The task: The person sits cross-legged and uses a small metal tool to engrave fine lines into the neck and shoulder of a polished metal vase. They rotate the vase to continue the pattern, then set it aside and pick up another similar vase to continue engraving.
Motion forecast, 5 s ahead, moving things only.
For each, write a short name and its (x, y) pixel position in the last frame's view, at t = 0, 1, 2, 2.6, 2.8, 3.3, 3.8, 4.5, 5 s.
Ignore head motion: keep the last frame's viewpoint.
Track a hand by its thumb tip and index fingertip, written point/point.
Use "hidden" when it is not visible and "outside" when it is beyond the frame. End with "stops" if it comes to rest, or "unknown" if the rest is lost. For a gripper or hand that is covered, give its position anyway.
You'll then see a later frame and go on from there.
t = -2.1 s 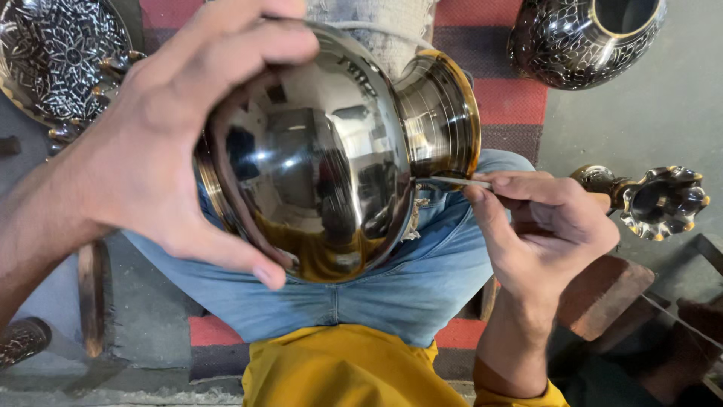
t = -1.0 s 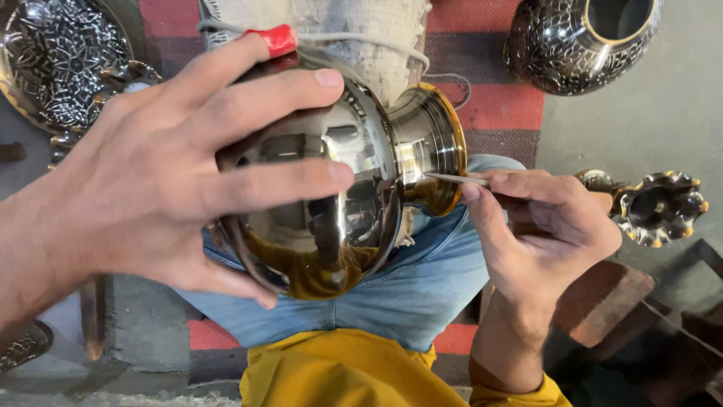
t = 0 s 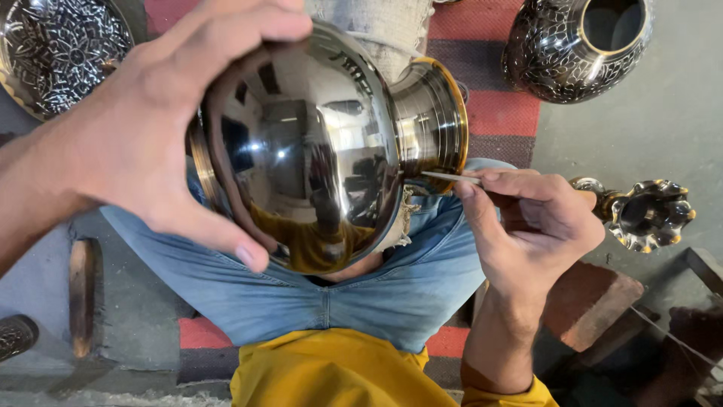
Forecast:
plain polished dark metal vase: (319, 147) (320, 129) hidden (328, 144) (315, 141) (346, 89) (305, 113) (337, 101) (376, 113)
wooden-handled metal engraving tool: (479, 181) (491, 158) (490, 185) (404, 275) (440, 228) outside (550, 109) (500, 191) (538, 182)
right hand: (470, 182)/(490, 189) (484, 157)/(512, 163) (471, 179)/(508, 182) (385, 242)/(407, 231) (446, 171)/(438, 156) outside (524, 113)/(565, 81) (492, 191)/(523, 157) (518, 174)/(551, 172)

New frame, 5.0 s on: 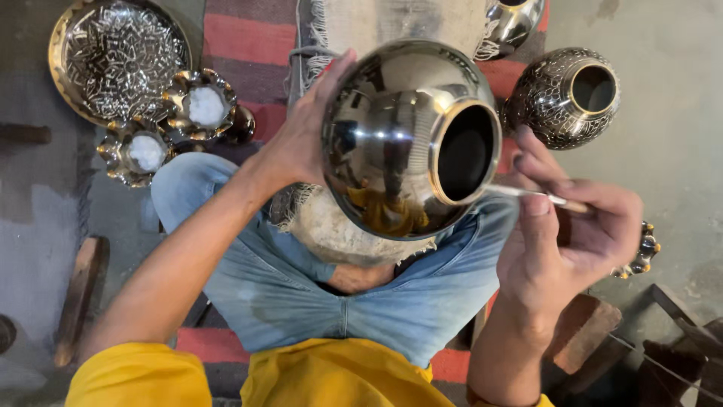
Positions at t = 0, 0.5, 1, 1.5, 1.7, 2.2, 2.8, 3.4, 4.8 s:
plain polished dark metal vase: (409, 139) (409, 151) (418, 154) (419, 155) (418, 155) (419, 154) (418, 153) (422, 150) (420, 147)
wooden-handled metal engraving tool: (548, 199) (514, 175) (520, 180) (531, 183) (529, 182) (534, 190) (543, 194) (551, 195) (558, 190)
left hand: (375, 196)/(357, 37) (370, 175)/(312, 120) (379, 177)/(330, 129) (377, 180)/(333, 110) (376, 177)/(328, 112) (378, 180)/(345, 66) (371, 183)/(358, 57) (372, 184)/(362, 85) (368, 191)/(369, 56)
right hand: (532, 192)/(557, 192) (475, 172)/(500, 171) (471, 167)/(489, 165) (476, 173)/(491, 183) (475, 172)/(491, 179) (472, 184)/(490, 187) (473, 191)/(490, 196) (478, 191)/(495, 193) (480, 203)/(487, 195)

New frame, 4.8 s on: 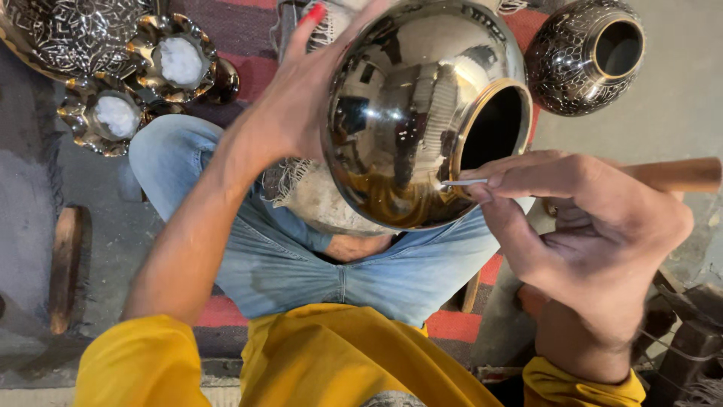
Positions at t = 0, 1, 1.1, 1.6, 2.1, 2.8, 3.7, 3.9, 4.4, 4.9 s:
wooden-handled metal engraving tool: (582, 179) (582, 181) (583, 186) (581, 175) (585, 176) (582, 182) (584, 168) (570, 159) (568, 153) (564, 153)
left hand: (366, 159)/(371, 3) (381, 145)/(343, 37) (379, 150)/(358, 7) (387, 138)/(316, 34) (382, 147)/outside (382, 148)/(360, 20) (374, 153)/(356, 20) (386, 146)/(296, 44) (378, 146)/(332, 39) (384, 146)/(319, 35)
right hand: (493, 187)/(502, 180) (493, 175)/(501, 175) (494, 181)/(501, 179) (491, 163)/(507, 164) (490, 175)/(501, 173) (491, 181)/(498, 176) (494, 185)/(491, 179) (495, 175)/(508, 164) stops

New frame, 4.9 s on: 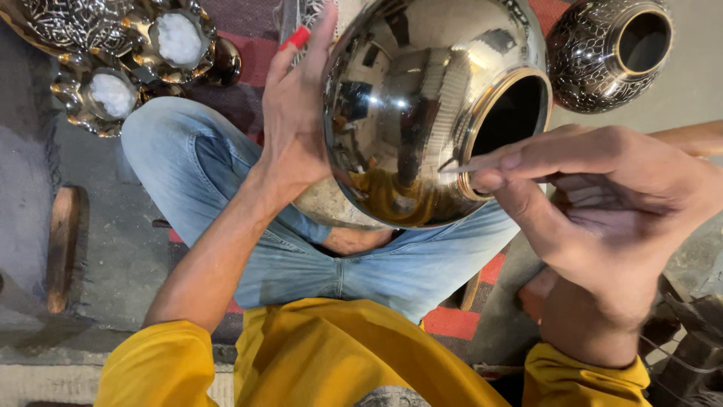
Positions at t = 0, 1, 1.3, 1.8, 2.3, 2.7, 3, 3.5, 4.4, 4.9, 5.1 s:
wooden-handled metal engraving tool: (582, 155) (586, 157) (582, 157) (582, 148) (585, 142) (587, 147) (582, 140) (584, 140) (595, 141) (588, 131) (597, 135)
left hand: (389, 137)/(325, 16) (385, 147)/(342, 5) (380, 136)/outside (385, 131)/(344, 24) (390, 124)/(338, 8) (373, 133)/outside (383, 128)/(340, 32) (386, 144)/(344, 18) (374, 122)/outside (378, 124)/(342, 24) (363, 129)/outside
right hand: (508, 169)/(518, 160) (503, 181)/(508, 168) (502, 187)/(504, 171) (498, 184)/(503, 167) (498, 171)/(505, 153) (494, 174)/(498, 167) (492, 171)/(502, 157) (498, 168)/(501, 159) (496, 190)/(489, 179) (495, 168)/(495, 155) (495, 183)/(492, 174)

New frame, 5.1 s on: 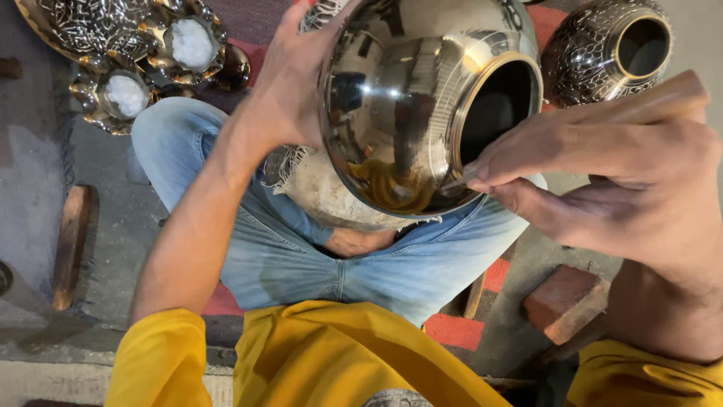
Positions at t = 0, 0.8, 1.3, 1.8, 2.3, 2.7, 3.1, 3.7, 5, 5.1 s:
plain polished dark metal vase: (428, 99) (426, 98) (420, 103) (431, 89) (415, 78) (438, 86) (440, 87) (436, 82) (431, 90) (430, 86)
wooden-handled metal engraving tool: (593, 127) (587, 124) (597, 148) (489, 225) (583, 109) outside (621, 145) (627, 179) (626, 206) (621, 205)
left hand: (366, 132)/outside (354, 133)/outside (354, 143)/(350, 25) (340, 143)/(339, 25) (370, 196)/(267, 64) (428, 224)/(388, 172) (438, 255)/(383, 193) (400, 200)/(384, 207) (438, 222)/(382, 214) (428, 209)/(396, 208)
right hand: (494, 178)/(490, 168) (498, 170)/(489, 169) (502, 189)/(509, 179) (464, 139)/(493, 180) (566, 36)/(566, 65) (698, 107)/outside (529, 140)/(558, 140) (493, 120)/(495, 134) (503, 136)/(512, 157) (502, 139)/(514, 160)

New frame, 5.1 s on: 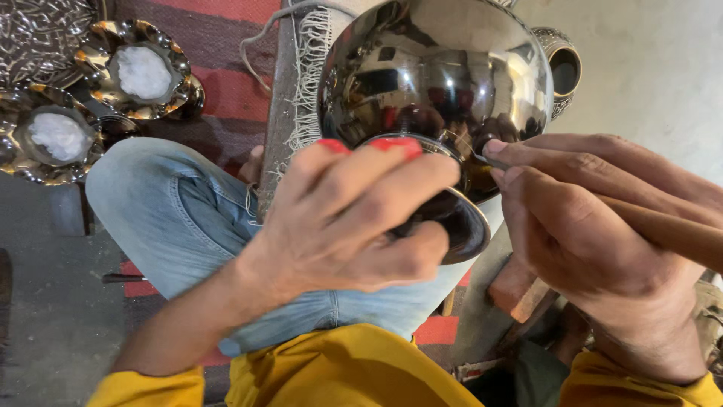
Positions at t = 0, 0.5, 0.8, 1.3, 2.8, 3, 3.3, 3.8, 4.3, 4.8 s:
wooden-handled metal engraving tool: (616, 211) (611, 209) (610, 213) (612, 213) (606, 224) (604, 223) (602, 226) (606, 218) stops
left hand: (437, 227)/(413, 230) (423, 217)/(406, 242) (432, 236)/(398, 243) (451, 244)/(415, 226) (421, 224)/(408, 243) (417, 230)/(400, 253) (432, 237)/(403, 249) (443, 245)/(409, 227) (422, 212)/(413, 241) (444, 237)/(389, 235)
right hand: (503, 160)/(522, 179) (502, 162)/(514, 178) (496, 162)/(509, 177) (499, 164)/(516, 183) (491, 173)/(509, 180) (492, 173)/(513, 181) (488, 183)/(512, 190) (496, 173)/(519, 194) (494, 169)/(514, 186) (492, 173)/(511, 180)

